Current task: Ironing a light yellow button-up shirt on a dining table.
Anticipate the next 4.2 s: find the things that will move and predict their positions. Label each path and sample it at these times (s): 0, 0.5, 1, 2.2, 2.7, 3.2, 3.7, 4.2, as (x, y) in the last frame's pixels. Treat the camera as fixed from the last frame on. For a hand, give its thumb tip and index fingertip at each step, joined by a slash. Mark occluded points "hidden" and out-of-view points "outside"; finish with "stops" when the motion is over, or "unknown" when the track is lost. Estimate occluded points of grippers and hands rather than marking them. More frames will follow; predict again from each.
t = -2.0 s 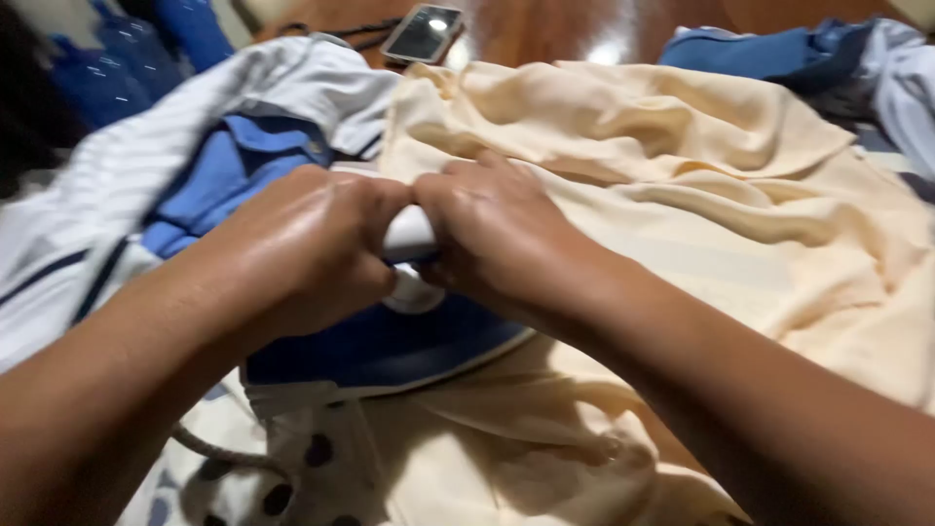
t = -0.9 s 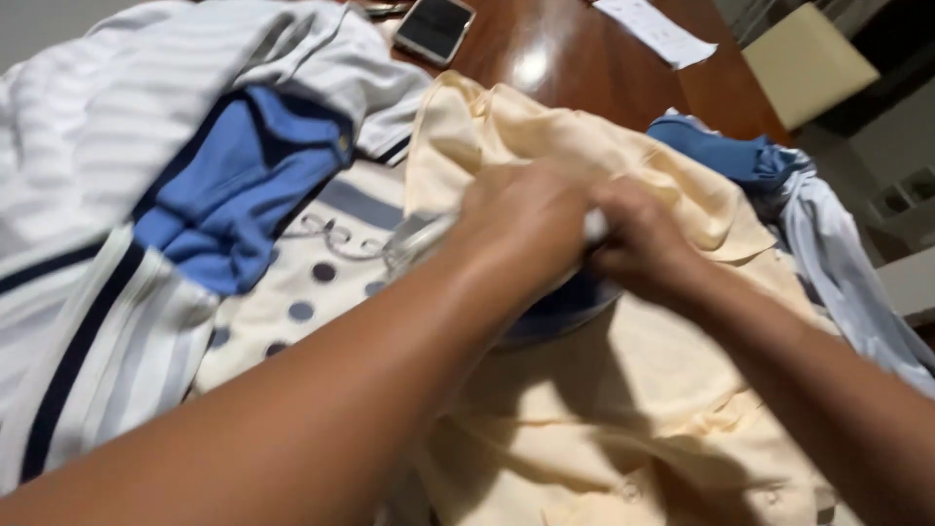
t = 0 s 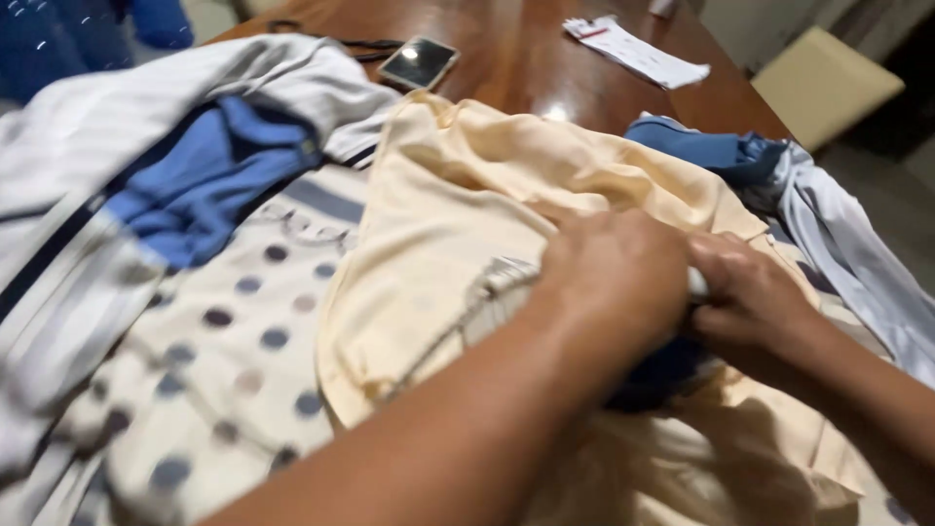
blue and white iron: (646, 358) (525, 275) (639, 257) (448, 236) (604, 229) (363, 234) (574, 205) (473, 177)
left hand: (661, 288)/(657, 273) (554, 245)/(554, 214) (661, 210)/(663, 200) (460, 194)/(461, 175) (615, 206)/(626, 173) (361, 193)/(376, 173) (591, 178)/(599, 148) (485, 152)/(500, 126)
right hand: (694, 312)/(641, 245) (573, 251)/(557, 203) (712, 241)/(675, 181) (518, 215)/(497, 162) (672, 210)/(641, 150) (415, 211)/(402, 153) (619, 181)/(605, 129) (528, 162)/(509, 108)

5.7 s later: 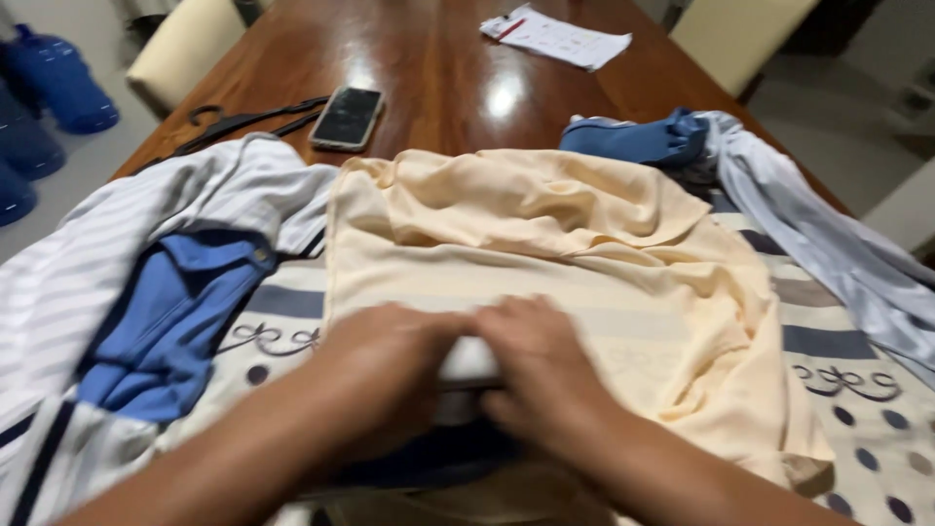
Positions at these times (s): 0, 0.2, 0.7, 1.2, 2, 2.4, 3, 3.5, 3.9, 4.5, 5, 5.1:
blue and white iron: (446, 431) (332, 419) (642, 388) (384, 418) (462, 390) (572, 330) (443, 378) (572, 346) (443, 407) (589, 366) (474, 351) (509, 323)
left hand: (424, 373)/(472, 336) (312, 375)/(351, 336) (648, 335)/(649, 317) (366, 384)/(372, 350) (441, 383)/(459, 327) (592, 293)/(591, 259) (432, 333)/(436, 303) (567, 319)/(572, 292) (423, 368)/(424, 346) (590, 328)/(590, 303) (477, 307)/(480, 280) (514, 276)/(520, 252)
right hand: (496, 393)/(474, 339) (388, 371)/(367, 319) (704, 339)/(666, 287) (426, 382)/(403, 327) (505, 371)/(473, 327) (618, 290)/(572, 243) (479, 333)/(454, 295) (595, 310)/(573, 269) (481, 363)/(471, 325) (625, 326)/(593, 285) (511, 312)/(486, 268) (544, 281)/(516, 243)

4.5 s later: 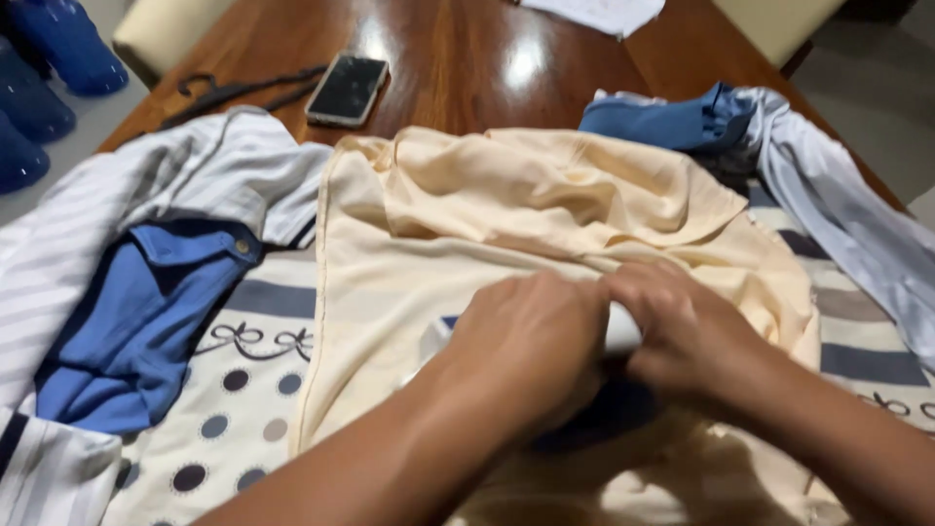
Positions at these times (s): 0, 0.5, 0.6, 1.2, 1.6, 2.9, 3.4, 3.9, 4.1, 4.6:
blue and white iron: (581, 402) (450, 380) (493, 346) (431, 451) (457, 309) (542, 363) (286, 462) (564, 323) (454, 393) (598, 344)
left hand: (584, 362)/(586, 329) (453, 332)/(459, 299) (500, 294)/(508, 263) (409, 397)/(433, 361) (472, 285)/(488, 232) (538, 336)/(555, 298) (315, 414)/(299, 363) (574, 288)/(587, 254) (458, 350)/(464, 311) (617, 302)/(629, 272)
right hand: (627, 353)/(592, 304) (496, 331)/(468, 281) (537, 295)/(506, 252) (476, 407)/(445, 346) (509, 272)/(466, 218) (584, 315)/(564, 271) (349, 384)/(308, 337) (603, 277)/(576, 224) (516, 338)/(475, 290) (643, 294)/(625, 244)

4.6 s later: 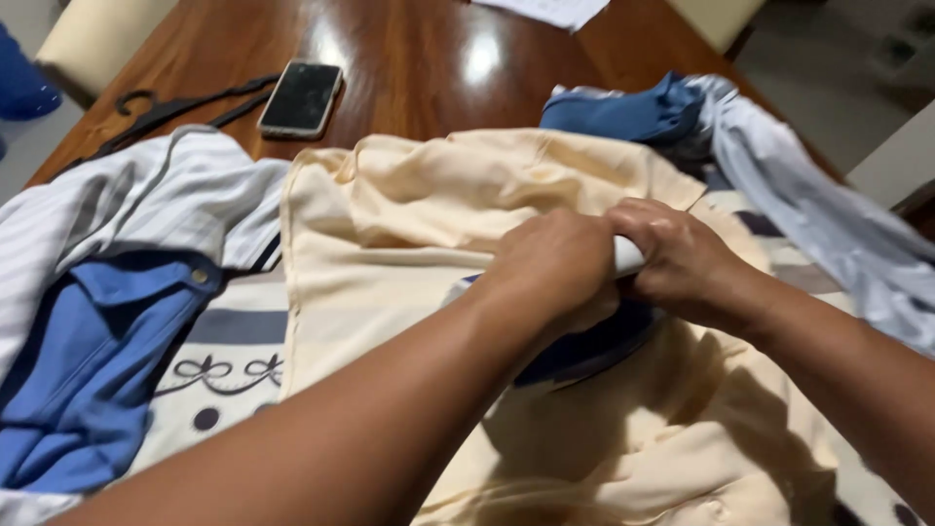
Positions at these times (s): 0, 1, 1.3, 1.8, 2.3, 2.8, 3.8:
blue and white iron: (577, 333) (449, 334) (308, 387) (332, 302) (280, 325) (298, 386) (414, 358)
light yellow button-up shirt: (497, 263) (497, 263) (531, 327) (542, 317) (532, 285) (550, 284) (553, 306)
left hand: (591, 292)/(600, 262) (443, 311)/(445, 275) (287, 370)/(295, 347) (323, 297)/(318, 260) (272, 322)/(272, 280) (274, 371)/(269, 345) (397, 339)/(392, 312)
right hand: (615, 282)/(594, 235) (458, 250)/(452, 261) (437, 264)/(441, 228) (436, 213)/(441, 205) (445, 137)/(446, 103) (642, 256)/(653, 226) outside/(479, 516)

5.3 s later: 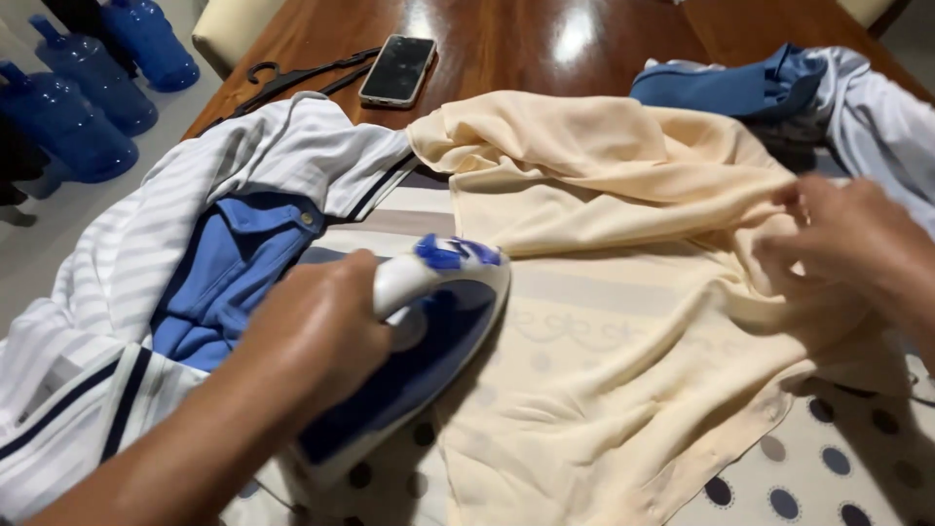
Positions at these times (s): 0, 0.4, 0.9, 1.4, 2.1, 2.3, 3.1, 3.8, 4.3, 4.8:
blue and white iron: (402, 348) (504, 362) (443, 310) (455, 273) (426, 370) (540, 300) (484, 296) (393, 463) (532, 464) (553, 428)
light yellow button-up shirt: (628, 285) (630, 280) (591, 278) (605, 277) (598, 289) (653, 295) (606, 292) (607, 332) (630, 340) (627, 321)
left hand: (379, 332)/(374, 303) (485, 334)/(483, 313) (439, 309)/(432, 266) (455, 272)/(450, 228) (402, 350)/(400, 321) (538, 271)/(537, 254) (481, 264)/(470, 235) (369, 452)/(345, 406) (525, 450)/(523, 415) (549, 406)/(540, 402)
right hand: (757, 255)/(788, 209) (476, 262)/(432, 256) (394, 243)/(383, 245) (413, 178)/(396, 169) (704, 232)/(696, 188) (734, 178)/(734, 138) (472, 513)/(481, 504) outside/(618, 523) outside (723, 362)/(724, 358)

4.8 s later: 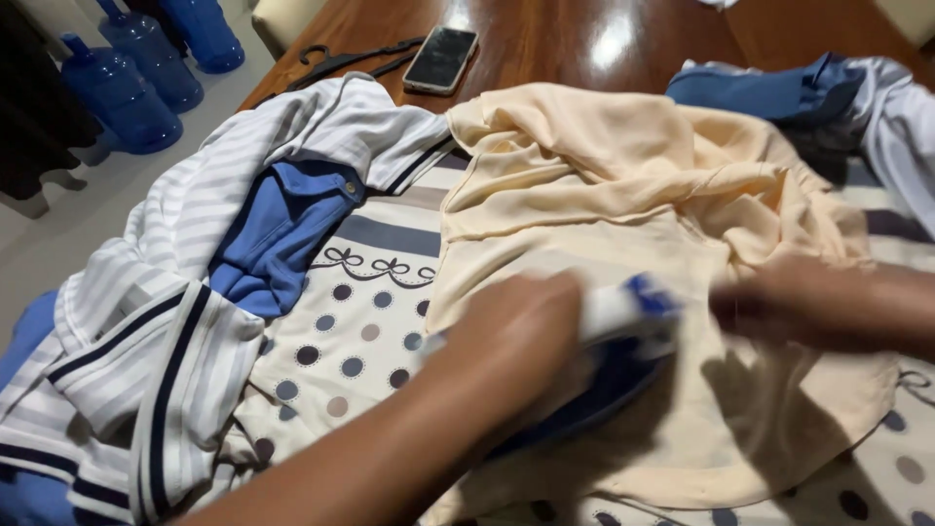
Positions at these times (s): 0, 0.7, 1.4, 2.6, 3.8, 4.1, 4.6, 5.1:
blue and white iron: (573, 365) (523, 448) (422, 427) (617, 367) (677, 335) (501, 399) (672, 285) (553, 287)
left hand: (571, 345)/(562, 344) (489, 439)/(495, 398) (466, 418)/(457, 377) (624, 355)/(623, 316) (691, 316)/(692, 294) (504, 386)/(494, 354) (710, 253)/(697, 229) (553, 267)/(543, 248)
right hand: (733, 335)/(735, 333) (555, 437)/(555, 392) (464, 415)/(456, 369) (673, 356)/(630, 289) (732, 331)/(711, 273) (544, 385)/(516, 322) (725, 262)/(687, 196) (860, 207)/(779, 156)

